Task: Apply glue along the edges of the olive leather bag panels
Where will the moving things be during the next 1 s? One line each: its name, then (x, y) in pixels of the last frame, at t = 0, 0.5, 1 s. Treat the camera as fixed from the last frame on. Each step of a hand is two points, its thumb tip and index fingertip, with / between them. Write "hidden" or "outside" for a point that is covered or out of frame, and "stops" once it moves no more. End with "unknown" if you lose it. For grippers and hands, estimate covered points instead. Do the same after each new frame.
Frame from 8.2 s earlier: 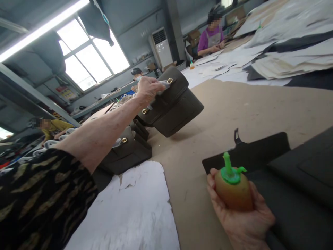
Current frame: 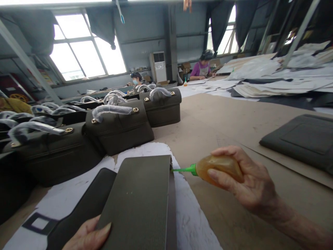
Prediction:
amber glue bottle with green nozzle: (217, 170) (218, 179) (226, 195)
right hand: (212, 167)/(215, 157) (211, 173)/(212, 165) (217, 188)/(218, 178)

